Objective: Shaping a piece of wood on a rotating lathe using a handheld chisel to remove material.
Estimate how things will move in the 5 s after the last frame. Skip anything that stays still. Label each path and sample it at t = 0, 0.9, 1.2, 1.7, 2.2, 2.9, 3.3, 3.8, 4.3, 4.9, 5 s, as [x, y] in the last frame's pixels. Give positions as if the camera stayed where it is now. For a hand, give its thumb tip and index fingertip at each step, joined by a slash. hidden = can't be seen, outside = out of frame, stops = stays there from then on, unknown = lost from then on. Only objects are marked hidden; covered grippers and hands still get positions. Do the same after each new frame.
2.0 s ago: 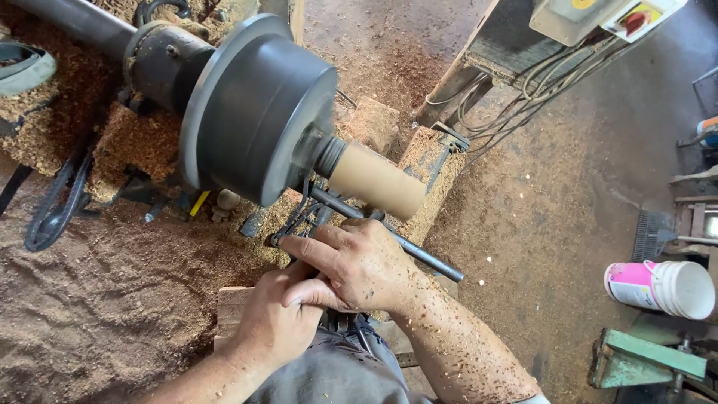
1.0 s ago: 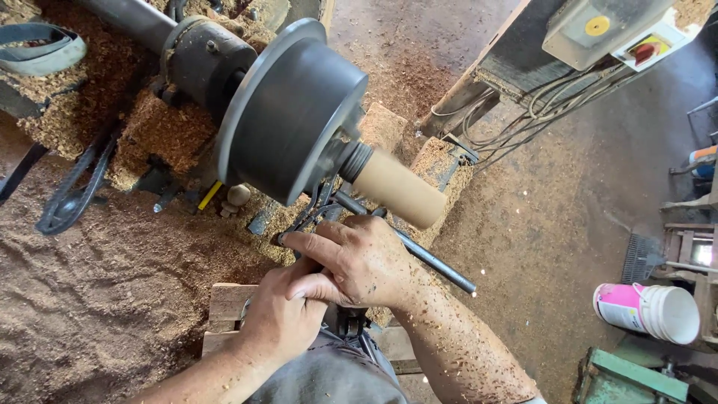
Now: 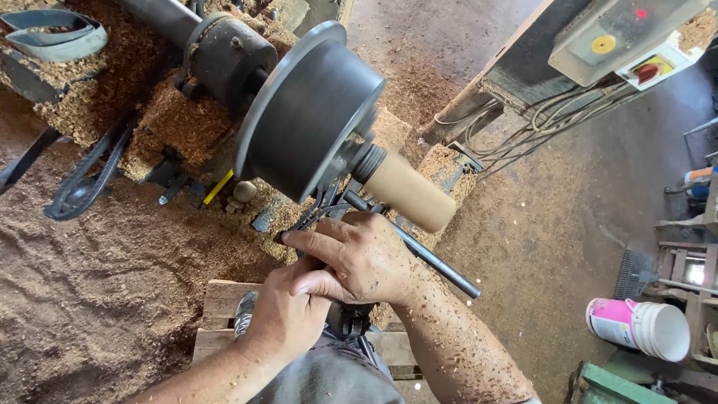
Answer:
left hand: [323, 281]/[333, 263] [334, 286]/[338, 272] [336, 283]/[343, 268] [322, 288]/[337, 266] [338, 288]/[343, 277] [341, 284]/[342, 275] [338, 288]/[345, 274] [344, 291]/[349, 272] [340, 291]/[345, 279] stops
right hand: [299, 294]/[285, 240] [315, 299]/[306, 243] [317, 298]/[305, 241] [306, 294]/[293, 239] [325, 300]/[311, 243] [326, 301]/[309, 242] [329, 301]/[314, 243] [337, 300]/[322, 246] stops

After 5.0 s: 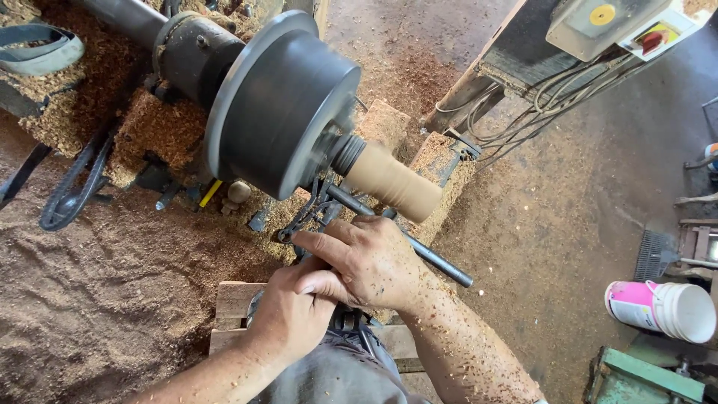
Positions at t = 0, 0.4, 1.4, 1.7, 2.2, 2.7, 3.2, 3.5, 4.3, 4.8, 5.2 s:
left hand: [324, 285]/[332, 269] [323, 285]/[337, 273] [312, 285]/[322, 273] [318, 285]/[329, 271] [316, 286]/[325, 272] [318, 295]/[335, 291] [319, 283]/[323, 273] [320, 282]/[329, 267] [326, 286]/[332, 263] [329, 294]/[333, 280] [333, 299]/[338, 284]
right hand: [303, 293]/[294, 239] [298, 288]/[285, 238] [281, 288]/[271, 244] [283, 289]/[272, 250] [284, 294]/[275, 249] [286, 300]/[268, 255] [283, 299]/[271, 254] [287, 295]/[273, 248] [299, 301]/[285, 249] [314, 303]/[297, 252] [322, 305]/[308, 255]

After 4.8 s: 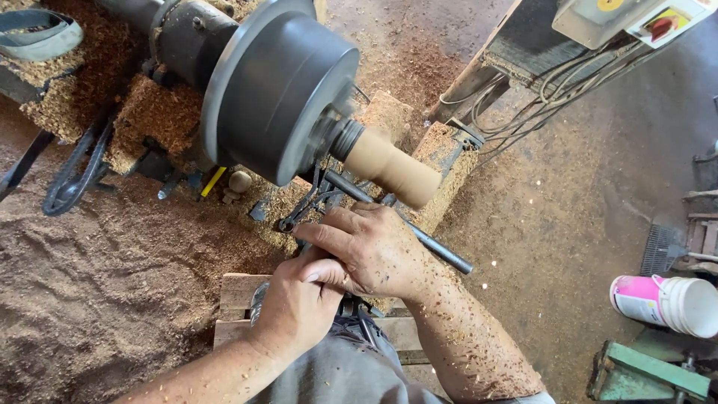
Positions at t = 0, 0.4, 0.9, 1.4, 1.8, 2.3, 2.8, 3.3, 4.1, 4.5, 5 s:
left hand: [328, 279]/[333, 265] [332, 284]/[338, 269] [331, 287]/[339, 271] [331, 287]/[343, 268] [340, 289]/[326, 293] [337, 288]/[336, 287] [340, 276]/[345, 271] [340, 287]/[339, 271] [341, 286]/[343, 270] [338, 286]/[344, 273] [332, 278]/[334, 270]
right hand: [311, 282]/[295, 234] [319, 284]/[307, 236] [324, 287]/[311, 236] [331, 285]/[316, 233] [337, 296]/[324, 234] [342, 291]/[324, 232] [335, 286]/[319, 227] [344, 289]/[329, 231] [346, 284]/[332, 231] [341, 283]/[329, 228] [331, 276]/[319, 224]

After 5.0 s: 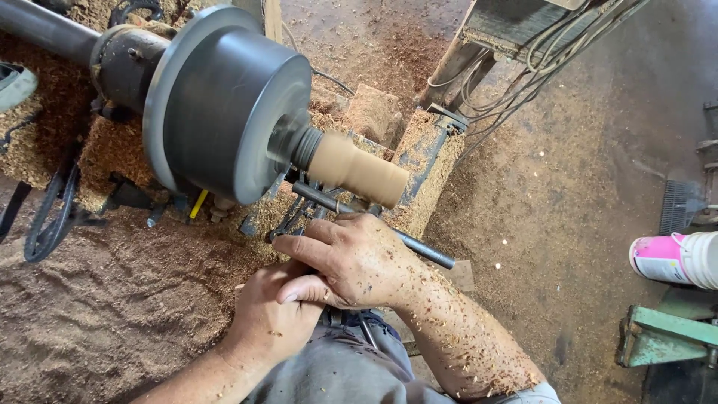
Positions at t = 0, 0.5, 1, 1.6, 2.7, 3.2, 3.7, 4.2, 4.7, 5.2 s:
left hand: [313, 290]/[314, 281] [313, 296]/[315, 285] [321, 293]/[320, 289] [309, 294]/[313, 279] [298, 289]/[298, 274] [291, 288]/[308, 279] [317, 290]/[318, 286] [297, 290]/[309, 286] [303, 294]/[303, 283] [316, 292]/[313, 290]
right hand: [287, 300]/[278, 244] [289, 301]/[279, 245] [301, 301]/[289, 245] [283, 298]/[278, 243] [252, 286]/[251, 239] [243, 286]/[264, 258] [265, 290]/[278, 255] [259, 284]/[278, 252] [276, 287]/[283, 249] [289, 288]/[288, 241]

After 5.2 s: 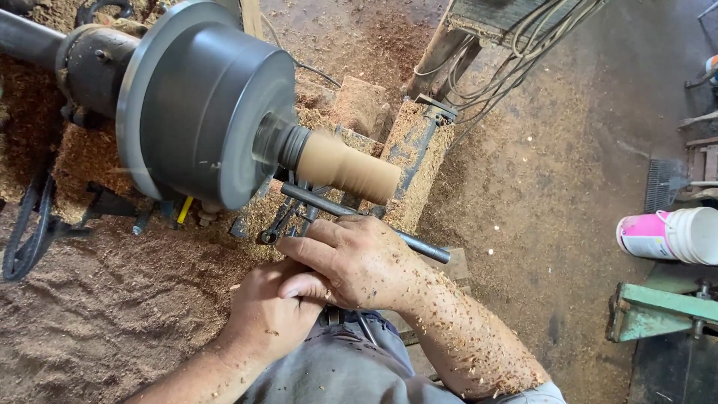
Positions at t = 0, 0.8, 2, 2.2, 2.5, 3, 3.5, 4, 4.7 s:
left hand: [313, 294]/[309, 291] [311, 288]/[314, 278] [293, 285]/[287, 278] [286, 283]/[284, 278] [285, 287]/[285, 276] [293, 293]/[298, 284] [303, 292]/[304, 288] [306, 297]/[313, 288] [311, 292]/[311, 292]
right hand: [285, 296]/[282, 246] [276, 292]/[273, 245] [241, 284]/[238, 239] [235, 289]/[232, 245] [237, 292]/[237, 248] [258, 291]/[256, 246] [274, 291]/[273, 247] [286, 293]/[283, 248] [286, 291]/[284, 247]

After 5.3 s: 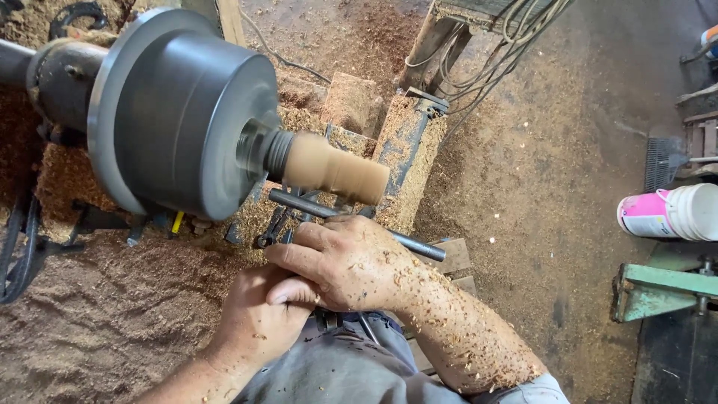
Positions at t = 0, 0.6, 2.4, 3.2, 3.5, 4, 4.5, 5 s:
wood-handled turning chisel: hidden hidden [295, 391] [338, 334] [331, 297] [330, 251] stops
left hand: [299, 295]/[299, 295] [282, 296]/[288, 287] outside [327, 326]/[325, 342] [319, 275]/[306, 302] [321, 229]/[315, 254] [321, 227]/[327, 246] [326, 227]/[317, 254]
right hand: [273, 302]/[271, 254] [242, 299]/[240, 252] outside/[286, 379] [324, 386]/[329, 336] [309, 334]/[325, 336] [310, 283]/[325, 297] [312, 282]/[326, 294] [318, 283]/[327, 279]

